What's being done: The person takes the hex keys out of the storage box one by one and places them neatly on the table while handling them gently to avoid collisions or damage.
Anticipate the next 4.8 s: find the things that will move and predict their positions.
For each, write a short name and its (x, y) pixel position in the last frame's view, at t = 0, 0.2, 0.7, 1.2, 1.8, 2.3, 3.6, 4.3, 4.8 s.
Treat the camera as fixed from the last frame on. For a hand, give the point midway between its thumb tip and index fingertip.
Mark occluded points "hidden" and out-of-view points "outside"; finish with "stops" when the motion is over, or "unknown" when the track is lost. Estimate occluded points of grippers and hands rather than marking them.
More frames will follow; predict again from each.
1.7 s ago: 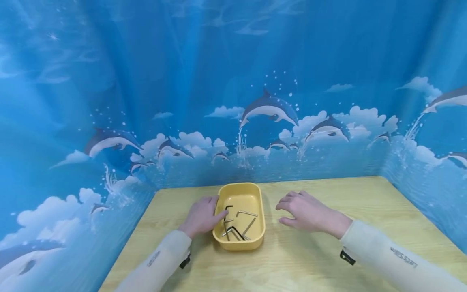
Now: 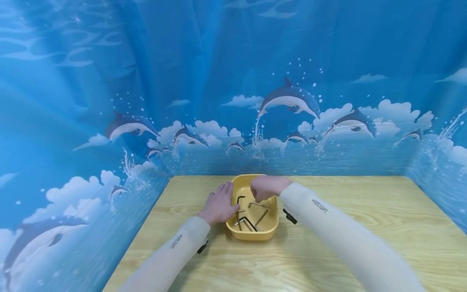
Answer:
small silver hex key: (258, 204) (258, 204) (253, 203) (252, 203) (253, 205) (266, 201) (286, 196) (288, 200) (290, 202)
right hand: (258, 202) (256, 202) (259, 203) (257, 201) (257, 203) (259, 201) (283, 198) (291, 205) (289, 205)

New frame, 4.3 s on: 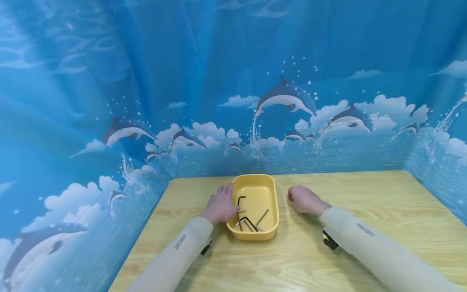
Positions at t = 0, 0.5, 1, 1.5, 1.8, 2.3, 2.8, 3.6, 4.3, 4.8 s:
right hand: (291, 203) (289, 203) (293, 206) (287, 205) (288, 204) (287, 204) (285, 201) (256, 195) (238, 197) (239, 201)

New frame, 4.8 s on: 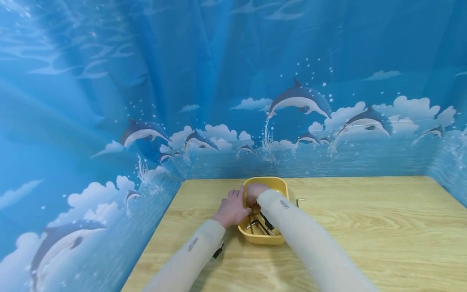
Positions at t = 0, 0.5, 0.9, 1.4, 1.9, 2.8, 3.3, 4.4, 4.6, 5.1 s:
small black hex key: hidden hidden (255, 202) (278, 197) (307, 205) (310, 209) (307, 206) stops
right hand: (251, 203) (252, 204) (252, 197) (277, 194) (307, 205) (313, 211) (310, 209) stops

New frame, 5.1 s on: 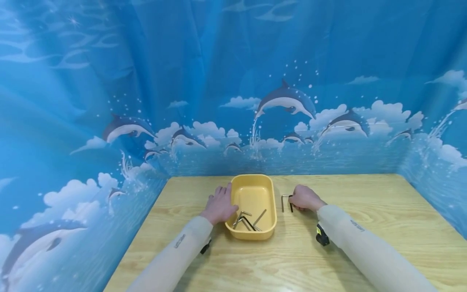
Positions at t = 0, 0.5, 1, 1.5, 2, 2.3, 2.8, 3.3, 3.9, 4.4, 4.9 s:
large black hex key: (247, 221) (247, 221) (247, 221) (247, 221) (251, 225) (251, 224) (254, 213) stops
right hand: (293, 204) (289, 194) (261, 197) (253, 207) (246, 219) (247, 219) (250, 210) (251, 203) (250, 207) stops

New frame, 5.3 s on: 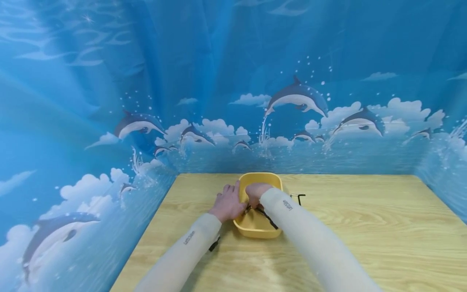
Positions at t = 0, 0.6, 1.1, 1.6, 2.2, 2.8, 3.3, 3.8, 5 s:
large black hex key: (260, 210) (261, 209) (263, 206) (263, 205) (264, 204) (266, 197) (285, 199) (312, 203) (313, 206)
right hand: (254, 204) (255, 204) (255, 202) (254, 200) (256, 201) (260, 197) (278, 195) (303, 199) (317, 214)

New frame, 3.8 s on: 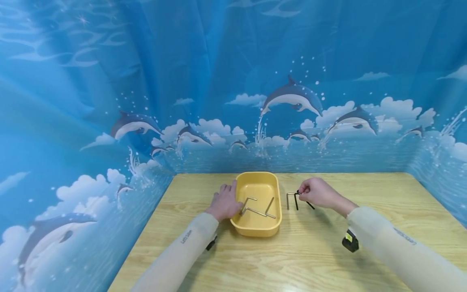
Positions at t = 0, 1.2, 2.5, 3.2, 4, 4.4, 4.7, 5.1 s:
right hand: (299, 197) (313, 212) (309, 204) (308, 206) (303, 196) (285, 191) (267, 192) (254, 195)

